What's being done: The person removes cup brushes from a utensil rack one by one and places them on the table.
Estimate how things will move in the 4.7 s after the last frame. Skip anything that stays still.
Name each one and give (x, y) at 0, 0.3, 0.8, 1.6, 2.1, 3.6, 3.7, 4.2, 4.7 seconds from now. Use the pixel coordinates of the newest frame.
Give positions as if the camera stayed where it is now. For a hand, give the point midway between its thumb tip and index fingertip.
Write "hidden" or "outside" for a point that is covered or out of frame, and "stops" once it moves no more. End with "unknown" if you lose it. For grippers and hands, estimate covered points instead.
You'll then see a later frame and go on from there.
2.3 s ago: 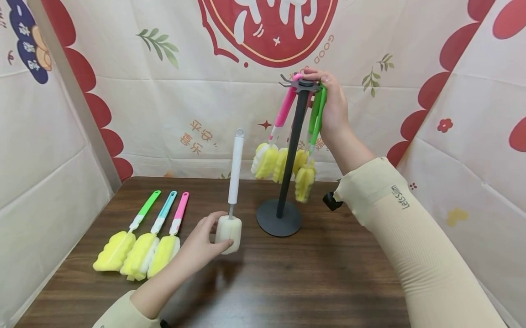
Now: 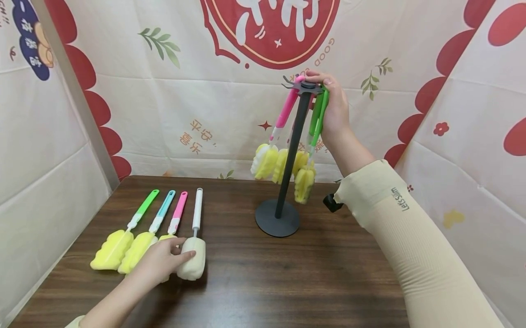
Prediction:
white sponge cup brush: (196, 236) (196, 236) (199, 236) (202, 237) (203, 236) (207, 257) stops
left hand: (199, 247) (198, 247) (202, 255) (204, 250) (206, 249) (236, 220) (240, 216) (258, 197) (266, 173)
right hand: (323, 78) (322, 78) (323, 78) (322, 78) (321, 78) (322, 76) (322, 76) (337, 73) (349, 83)

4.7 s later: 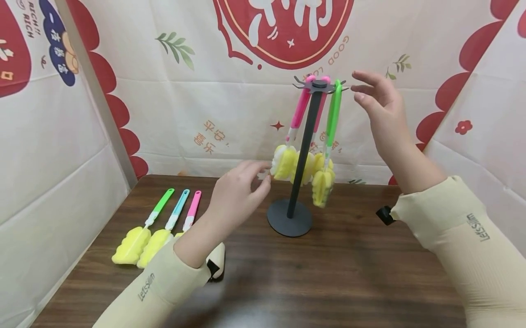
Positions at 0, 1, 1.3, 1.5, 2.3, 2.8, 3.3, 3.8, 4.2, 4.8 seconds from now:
green-handled brush with yellow and dark sponge: (329, 149) (329, 149) (329, 149) (329, 149) (329, 149) (329, 149) (329, 149) (329, 149) (329, 149) (306, 154)
left hand: (278, 173) (304, 112) (314, 101) (321, 97) (340, 88) (338, 92) (331, 84) (323, 86) (318, 85) (319, 85)
right hand: (363, 82) (354, 117) (355, 124) (354, 129) (346, 144) (340, 147) (337, 146) (334, 148) (329, 151) (321, 149)

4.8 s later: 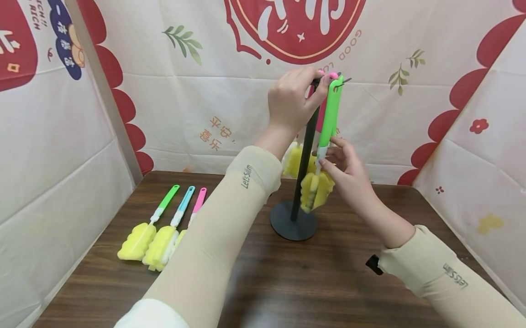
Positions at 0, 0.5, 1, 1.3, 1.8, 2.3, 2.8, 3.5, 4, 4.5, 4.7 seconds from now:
green-handled brush with yellow and dark sponge: (322, 152) (318, 156) (320, 157) (321, 156) (331, 152) (344, 169) (353, 183) (350, 200) (346, 207) (344, 215) (343, 218)
right hand: (332, 147) (328, 154) (331, 157) (332, 155) (342, 153) (354, 168) (362, 182) (361, 196) (356, 202) (354, 206) (352, 209)

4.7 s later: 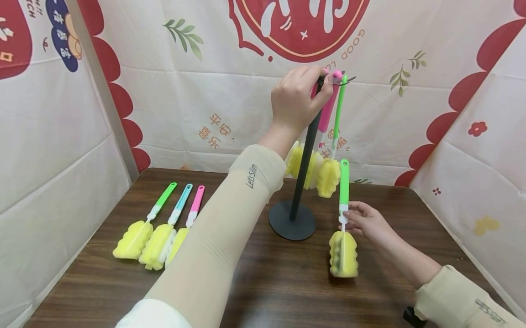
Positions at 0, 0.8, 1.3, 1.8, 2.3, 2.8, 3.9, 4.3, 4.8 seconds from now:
green-handled brush with yellow and dark sponge: (344, 218) (338, 223) (336, 228) (334, 234) (335, 238) stops
right hand: (352, 209) (347, 215) (344, 218) (342, 226) (342, 229) (342, 229) (346, 228) (348, 207) (348, 179)

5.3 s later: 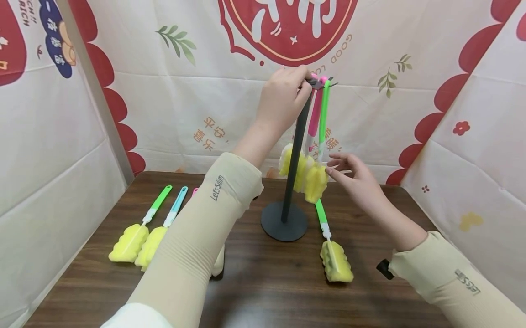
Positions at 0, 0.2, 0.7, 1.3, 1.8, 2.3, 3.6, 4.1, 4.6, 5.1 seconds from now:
green-handled brush with yellow sponge: (321, 148) (321, 148) (321, 149) (320, 149) (320, 151) (323, 149) (342, 163) (347, 171) (346, 177) (351, 185)
right hand: (336, 161) (333, 160) (325, 153) (322, 152) (324, 154) (328, 152) (345, 165) (352, 172) (353, 177) (355, 185)

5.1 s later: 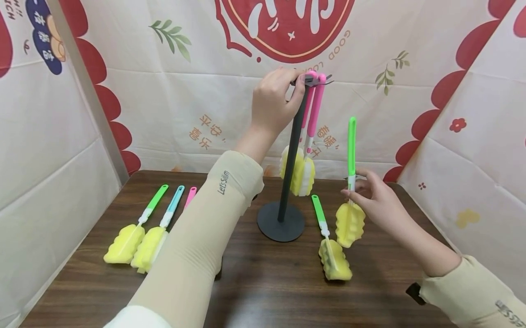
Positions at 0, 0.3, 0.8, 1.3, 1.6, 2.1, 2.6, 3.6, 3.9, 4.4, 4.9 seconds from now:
green-handled brush with yellow sponge: (352, 184) (353, 189) (356, 198) (358, 204) (358, 209) (358, 218) (357, 223) (355, 231) stops
right hand: (354, 183) (355, 188) (359, 194) (360, 199) (360, 202) (361, 209) (360, 214) (359, 221) stops

